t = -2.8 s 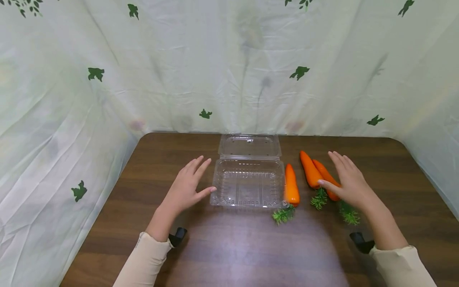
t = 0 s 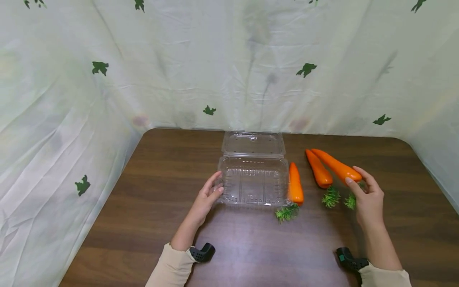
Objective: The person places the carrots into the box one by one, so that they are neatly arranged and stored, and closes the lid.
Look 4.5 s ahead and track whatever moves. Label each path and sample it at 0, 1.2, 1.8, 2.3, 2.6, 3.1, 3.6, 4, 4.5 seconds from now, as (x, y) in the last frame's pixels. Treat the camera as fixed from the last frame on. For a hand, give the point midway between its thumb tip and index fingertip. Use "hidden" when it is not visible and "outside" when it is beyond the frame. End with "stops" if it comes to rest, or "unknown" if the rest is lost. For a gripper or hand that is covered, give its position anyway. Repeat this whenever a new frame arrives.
orange carrot with green top: (340, 167) (284, 159) (260, 163) (253, 167) (251, 169) (252, 170) (252, 170) (254, 172) (254, 176)
right hand: (344, 172) (292, 161) (268, 161) (258, 164) (257, 166) (258, 166) (259, 167) (260, 167) (262, 164)

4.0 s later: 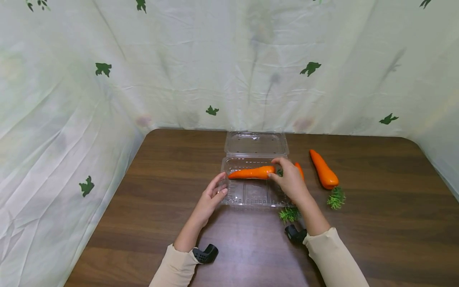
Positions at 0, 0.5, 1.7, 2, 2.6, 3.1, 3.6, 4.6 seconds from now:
right hand: (263, 168) (265, 164) (304, 164) (316, 167) (326, 172) (327, 176) (325, 178) (332, 173)

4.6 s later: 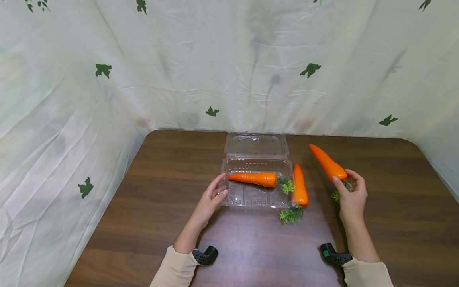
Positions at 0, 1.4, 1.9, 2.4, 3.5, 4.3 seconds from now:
orange carrot with green top: (330, 165) (289, 164) (272, 164) (261, 170) (255, 181) (255, 183)
right hand: (332, 174) (296, 169) (281, 166) (270, 169) (262, 176) (261, 179)

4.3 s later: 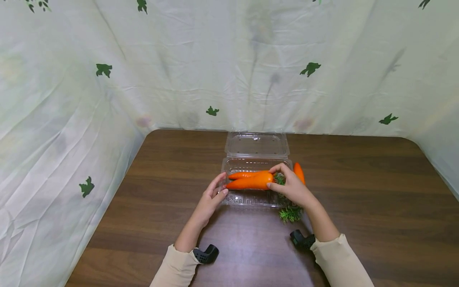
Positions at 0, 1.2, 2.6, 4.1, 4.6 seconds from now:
orange carrot with green top: (255, 182) (256, 186) (259, 191) stops
light orange carrot with green top: (300, 174) (300, 174) (300, 174) (300, 185) (303, 185)
right hand: (262, 178) (263, 185) (292, 168) (296, 188) (303, 186)

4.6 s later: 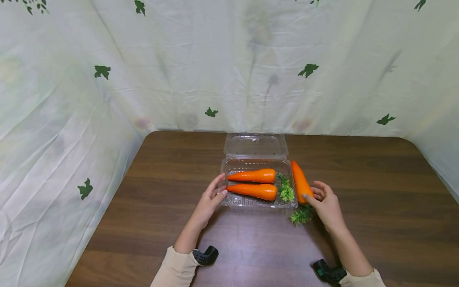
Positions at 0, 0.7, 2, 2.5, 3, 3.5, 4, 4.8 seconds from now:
light orange carrot with green top: (302, 185) (315, 174) (282, 160) (261, 165) (258, 175) stops
right hand: (302, 187) (314, 179) (290, 159) (271, 161) (264, 168) (260, 172) (261, 169) (280, 155)

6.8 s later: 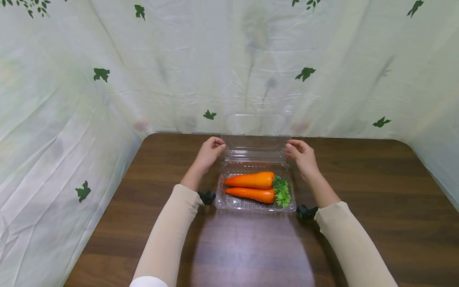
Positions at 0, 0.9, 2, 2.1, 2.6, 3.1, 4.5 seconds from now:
clear plastic box with hinged lid: (256, 169) (256, 173) (256, 183) stops
left hand: (218, 145) (214, 149) (212, 177) (212, 180) (213, 184) (213, 188) (214, 190)
right hand: (281, 143) (284, 150) (285, 179) (285, 181) (286, 186) (284, 190) (284, 192)

